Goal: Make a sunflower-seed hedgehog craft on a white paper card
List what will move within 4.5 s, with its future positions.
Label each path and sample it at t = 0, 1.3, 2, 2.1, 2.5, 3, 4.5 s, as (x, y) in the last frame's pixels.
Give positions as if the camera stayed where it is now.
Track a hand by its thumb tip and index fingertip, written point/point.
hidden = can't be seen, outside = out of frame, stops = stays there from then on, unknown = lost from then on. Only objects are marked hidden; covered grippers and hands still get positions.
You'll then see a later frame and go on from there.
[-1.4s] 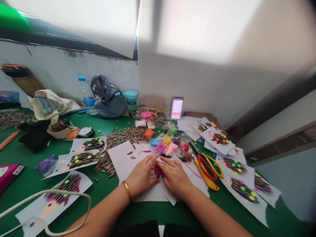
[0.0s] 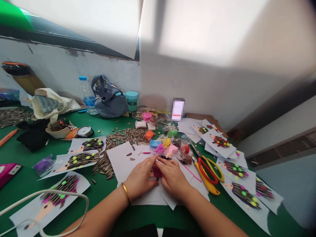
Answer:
right hand: (164, 177)/(153, 163) (170, 170)/(162, 157) (172, 170)/(164, 159) (170, 172)/(161, 161) (169, 173)/(160, 161) (174, 173)/(163, 162) (169, 182)/(155, 172)

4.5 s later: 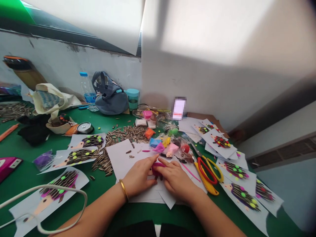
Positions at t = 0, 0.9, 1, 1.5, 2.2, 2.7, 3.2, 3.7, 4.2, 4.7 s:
left hand: (154, 180)/(160, 156) (154, 179)/(159, 162) (154, 180)/(157, 165) (155, 180)/(157, 166) (156, 178)/(156, 164) (158, 181)/(159, 165) (158, 179)/(161, 166) (154, 168)/(156, 158) (153, 168)/(156, 158) (155, 188)/(158, 159)
right hand: (168, 180)/(154, 170) (170, 169)/(162, 162) (168, 170)/(161, 163) (163, 174)/(157, 165) (166, 170)/(160, 160) (168, 171)/(161, 164) (167, 171)/(163, 164) (164, 175)/(164, 162) (165, 172)/(164, 161) (170, 180)/(158, 178)

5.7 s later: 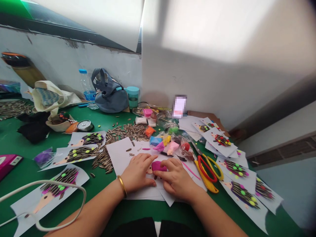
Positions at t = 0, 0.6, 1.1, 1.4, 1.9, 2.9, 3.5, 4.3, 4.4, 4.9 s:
left hand: (154, 185)/(158, 157) (154, 185)/(158, 157) (154, 184)/(158, 156) (154, 184)/(158, 156) (154, 184)/(158, 155) (154, 184)/(158, 154) (154, 184)/(158, 154) (157, 180)/(158, 164) stops
right hand: (164, 180)/(152, 174) (161, 179)/(152, 172) (161, 177)/(152, 169) (160, 177)/(152, 169) (161, 175)/(152, 167) (159, 173)/(152, 165) (159, 172)/(152, 164) (164, 167)/(157, 161) (164, 167)/(157, 159) (169, 165)/(162, 159)

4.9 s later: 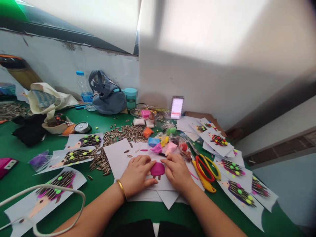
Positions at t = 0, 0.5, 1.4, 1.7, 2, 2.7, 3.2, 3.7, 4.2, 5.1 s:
white card with magenta clay hedgehog: (157, 173) (157, 173) (156, 174) (157, 173) (158, 174) (158, 176) (157, 176) (158, 174) (155, 180) (153, 185)
left hand: (156, 181)/(156, 162) (148, 164)/(151, 158) (150, 162)/(151, 162) (152, 162)/(151, 167) (154, 163)/(152, 168) (154, 165)/(152, 169) (153, 163)/(150, 169) (153, 164)/(150, 170) (154, 166)/(150, 172) (157, 172)/(155, 180)
right hand: (166, 166)/(160, 160) (173, 163)/(166, 159) (172, 161)/(166, 159) (170, 160)/(169, 152) (164, 167)/(162, 166) (165, 164)/(164, 169) (165, 166)/(164, 174) (167, 163)/(167, 174) (163, 168)/(164, 180) (157, 175)/(158, 182)

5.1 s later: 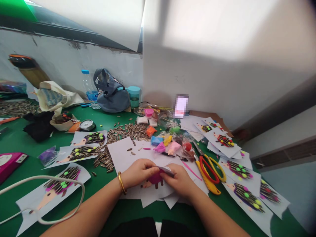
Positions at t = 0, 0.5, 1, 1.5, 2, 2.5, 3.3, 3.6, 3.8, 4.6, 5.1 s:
white card with magenta clay hedgehog: (156, 184) (156, 184) (156, 181) (157, 180) (158, 172) (160, 176) stops
left hand: (161, 170)/(158, 179) (160, 173)/(157, 176) (160, 178)/(158, 175) (159, 175)/(157, 174) (149, 159)/(152, 157) (156, 170)/(159, 169) (150, 164)/(159, 155) (148, 163)/(158, 155) (149, 165)/(160, 158) (145, 149)/(146, 144) (143, 126)/(136, 124)
right hand: (160, 173)/(161, 181) (160, 174)/(161, 182) (162, 172)/(162, 181) (165, 170)/(164, 181) (170, 167)/(168, 165) (168, 168)/(163, 165) (165, 176)/(161, 173) (165, 177)/(158, 170) (165, 177)/(158, 170) (172, 166)/(166, 158) (172, 166)/(165, 158)

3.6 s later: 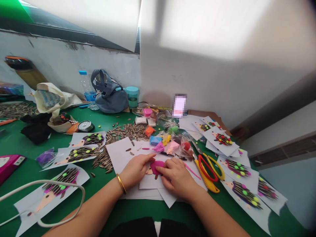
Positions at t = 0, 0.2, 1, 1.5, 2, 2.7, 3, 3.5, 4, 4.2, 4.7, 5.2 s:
handful of sunflower seeds: hidden hidden hidden hidden (130, 123) (146, 166) (147, 172) (146, 171) (149, 172) (150, 172) (152, 174) (153, 175)
single sunflower seed: hidden hidden hidden hidden hidden hidden (155, 166) (159, 161) (158, 163) (158, 164) stops
left hand: (147, 163)/(157, 155) (148, 165)/(158, 158) (144, 149)/(144, 144) (142, 126)/(135, 124) (136, 120)/(133, 119) (150, 153)/(152, 158) (154, 158)/(155, 164) (154, 160)/(153, 165) (160, 162)/(157, 171) (161, 163)/(158, 172) (158, 161)/(156, 170) (161, 167)/(158, 171)
right hand: (163, 176)/(157, 170) (163, 176)/(157, 170) (171, 165)/(164, 158) (170, 165)/(164, 158) (170, 165)/(163, 158) (167, 165)/(162, 159) (159, 168)/(157, 167) (161, 160)/(162, 165) (160, 168)/(158, 167) (161, 168)/(158, 170) stops

